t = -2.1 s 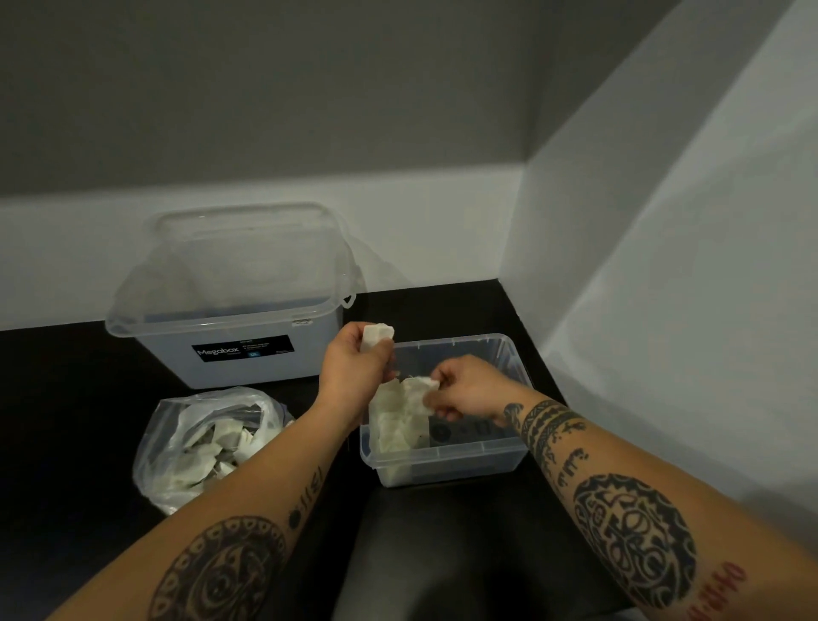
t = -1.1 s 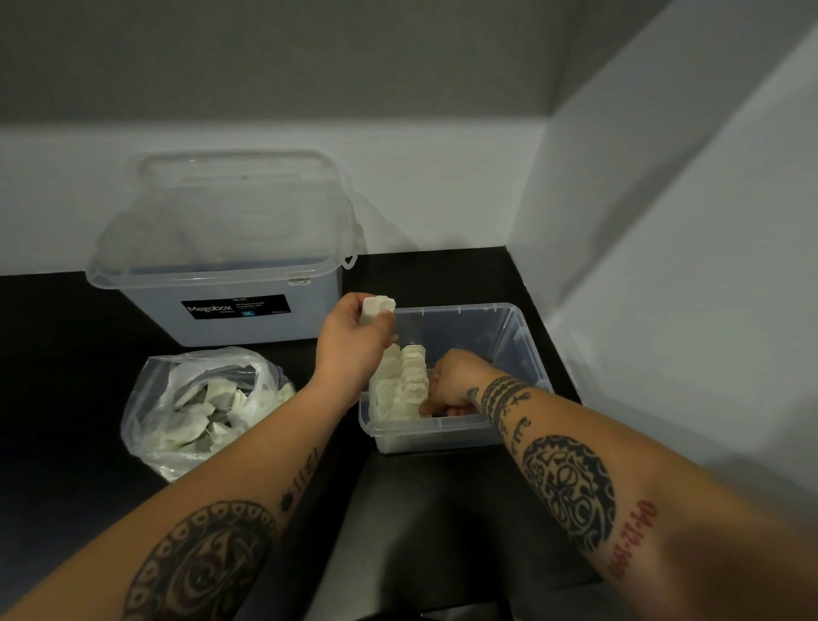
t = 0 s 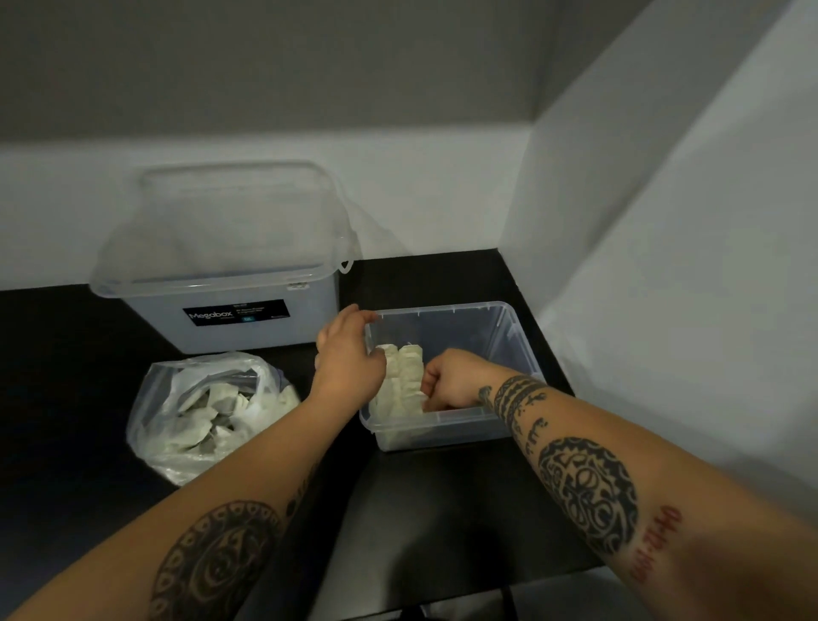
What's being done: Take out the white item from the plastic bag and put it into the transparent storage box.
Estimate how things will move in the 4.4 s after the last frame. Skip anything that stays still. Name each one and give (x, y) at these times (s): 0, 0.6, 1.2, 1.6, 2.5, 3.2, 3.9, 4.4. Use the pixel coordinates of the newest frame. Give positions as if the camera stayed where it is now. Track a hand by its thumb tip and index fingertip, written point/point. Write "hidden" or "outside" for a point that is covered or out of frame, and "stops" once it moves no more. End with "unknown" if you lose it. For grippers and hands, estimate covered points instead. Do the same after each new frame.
stack of white tea bags: hidden hidden hidden hidden hidden (167, 396) (163, 389) (154, 408)
left hand: (378, 351)/(377, 314) (376, 352)/(376, 311) (374, 348)/(372, 311) (364, 316)/(361, 300) (166, 382)/(176, 373) (163, 360)/(192, 356) (171, 388)/(184, 382) (157, 352)/(203, 379)
right hand: (425, 409)/(422, 399) (425, 412)/(433, 414) (418, 416)/(433, 398) (429, 377)/(435, 369) (196, 415)/(212, 407) (161, 386)/(161, 376) (213, 432)/(219, 431) (156, 388)/(162, 375)

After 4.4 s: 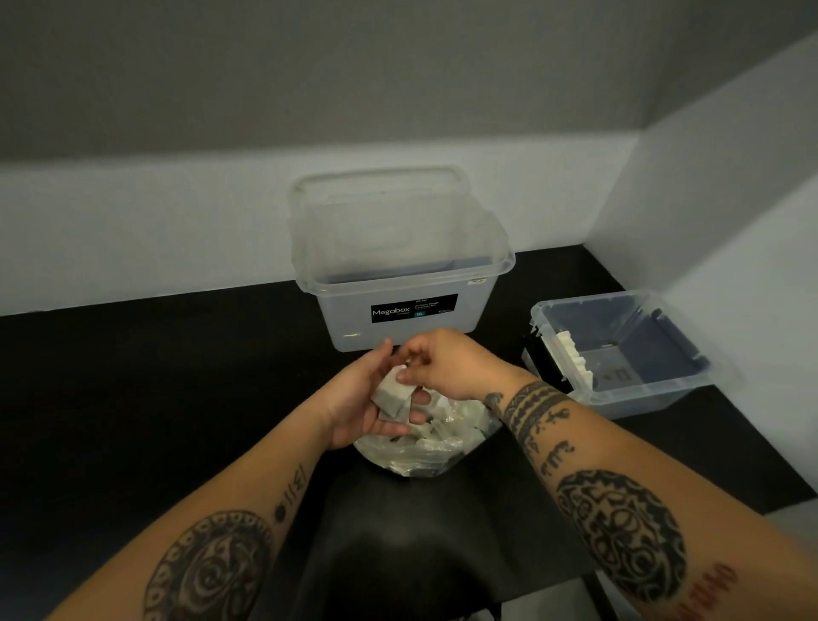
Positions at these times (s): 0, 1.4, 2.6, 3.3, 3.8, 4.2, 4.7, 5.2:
stack of white tea bags: (394, 394) (374, 363) (355, 371) (375, 375) (357, 367) (359, 378) (370, 366) (484, 348)
left hand: (394, 343)/(427, 367) (398, 352)/(397, 348) (362, 360)/(372, 340) (381, 331)/(404, 350) (370, 358)/(373, 342) (370, 367)/(375, 350) (380, 335)/(389, 334) (502, 321)/(514, 326)
right hand: (396, 376)/(392, 364) (412, 368)/(408, 356) (377, 413)/(391, 401) (385, 367)/(394, 363) (406, 400)/(416, 396) (393, 412)/(411, 391) (418, 367)/(420, 365) (491, 325)/(490, 313)

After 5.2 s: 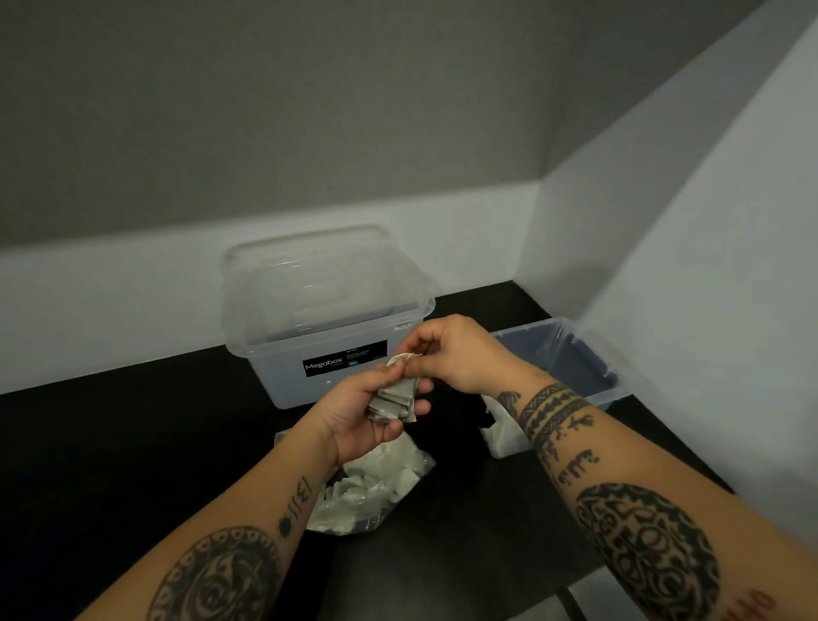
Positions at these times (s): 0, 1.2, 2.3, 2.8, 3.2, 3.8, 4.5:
stack of white tea bags: (395, 391) (509, 330) (494, 335) (514, 332) (506, 334) (487, 335) (483, 337)
white tea bag: hidden (539, 340) (509, 406) hidden hidden hidden hidden
white tea bag: hidden hidden hidden hidden (534, 340) (519, 406) (526, 410)
left hand: (406, 364)/(424, 366) (533, 329)/(518, 319) (509, 331)/(501, 324) (532, 335)/(513, 318) (530, 336)/(512, 321) (495, 328)/(486, 317) (499, 338)/(480, 323)
right hand: (400, 369)/(398, 358) (539, 323)/(534, 328) (519, 414)/(523, 406) (536, 308)/(526, 313) (532, 334)/(529, 333) (526, 408)/(526, 407) (541, 397)/(538, 396)

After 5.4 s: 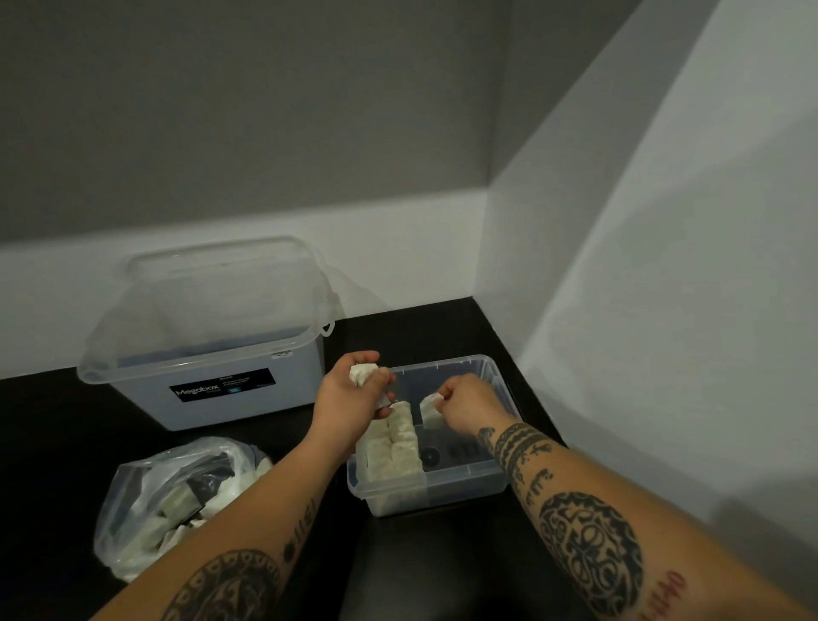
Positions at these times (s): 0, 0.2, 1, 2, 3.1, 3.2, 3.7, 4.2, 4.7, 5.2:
stack of white tea bags: (364, 376) (366, 378) (360, 374) (372, 362) (361, 376) (365, 376) (400, 373) (392, 368) (371, 366) (372, 367)
white tea bag: hidden hidden hidden (420, 364) (425, 417) (424, 418) (427, 422) (427, 422) hidden hidden
white tea bag: hidden hidden hidden hidden hidden hidden hidden (427, 374) (427, 419) (423, 423)
left hand: (384, 366)/(377, 350) (386, 369)/(378, 351) (383, 369)/(371, 353) (403, 364)/(383, 341) (378, 392)/(370, 357) (379, 395)/(364, 355) (432, 381)/(382, 328) (420, 380)/(394, 340) (392, 366)/(370, 338) (388, 373)/(368, 341)
right hand: (438, 398)/(434, 397) (432, 407)/(430, 412) (426, 411)/(437, 413) (428, 374)/(430, 370) (429, 434)/(441, 430) (435, 429)/(441, 422) (423, 370)/(416, 375) (428, 366)/(423, 369) (440, 411)/(440, 414) (432, 431)/(439, 428)

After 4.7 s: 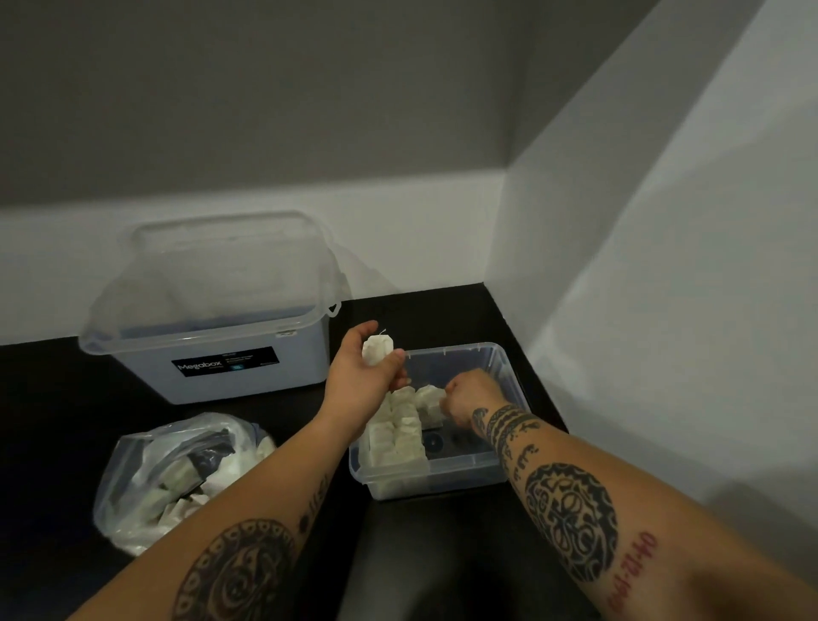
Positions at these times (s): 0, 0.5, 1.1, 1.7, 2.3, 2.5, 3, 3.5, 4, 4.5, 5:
stack of white tea bags: (377, 350) (377, 350) (402, 353) (395, 359) (383, 355) (384, 357) (394, 357) (433, 381) (438, 426) (434, 429) (428, 428)
white tea bag: hidden hidden hidden (430, 366) (431, 423) (431, 422) (435, 427) (435, 427) hidden hidden hidden
left hand: (398, 350)/(377, 320) (394, 357)/(375, 323) (423, 363)/(378, 314) (414, 363)/(399, 334) (389, 361)/(388, 341) (387, 361)/(387, 344) (401, 351)/(405, 350) (374, 361)/(370, 334) (363, 382)/(351, 346) (362, 381)/(352, 346) (325, 349)/(330, 334)
right hand: (445, 398)/(445, 401) (436, 418)/(443, 415) (429, 341)/(428, 339) (429, 369)/(428, 364) (435, 426)/(449, 423) (432, 427)/(447, 423) (409, 368)/(409, 350) (437, 382)/(440, 382) (445, 431)/(454, 424) (438, 435)/(449, 426) (432, 375)/(432, 372)

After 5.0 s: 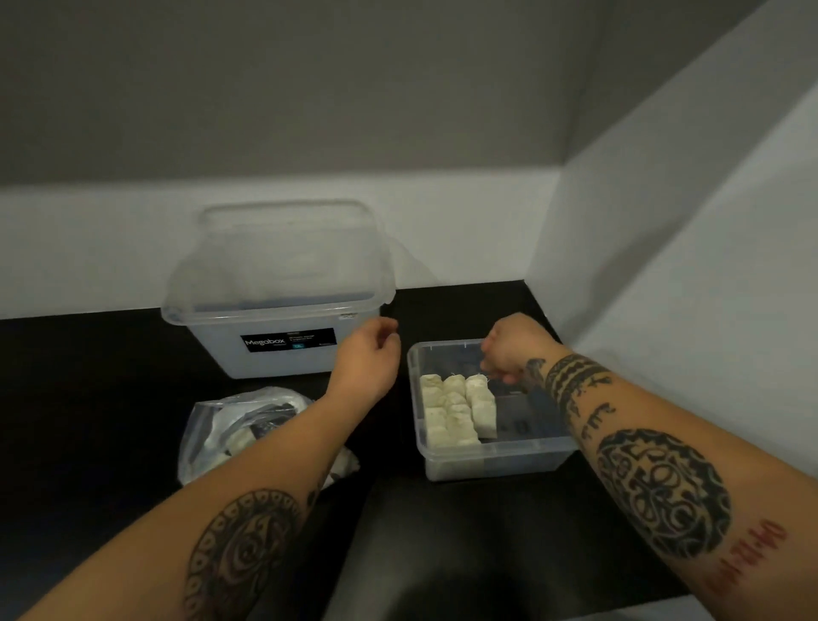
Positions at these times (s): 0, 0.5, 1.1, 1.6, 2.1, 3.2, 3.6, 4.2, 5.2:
small bunch of white tea bags: hidden hidden hidden hidden (247, 426) (230, 414) (209, 395) (189, 397) (197, 386)
white tea bag: hidden hidden hidden hidden hidden hidden hidden (228, 442) (239, 406)
left hand: (393, 332)/(394, 319) (260, 363)/(269, 359) (246, 486)/(254, 450) (252, 494)/(261, 445) (216, 446)/(247, 409) (225, 392)/(231, 397) (213, 370)/(246, 381) (194, 382)/(215, 384) (226, 395)/(228, 392)
right hand: (490, 364)/(489, 361) (290, 385)/(292, 380) (299, 470)/(305, 434) (251, 498)/(257, 463) (240, 425)/(254, 418) (225, 407)/(232, 406) (209, 387)/(219, 385) (230, 438)/(232, 436) (241, 402)/(255, 397)

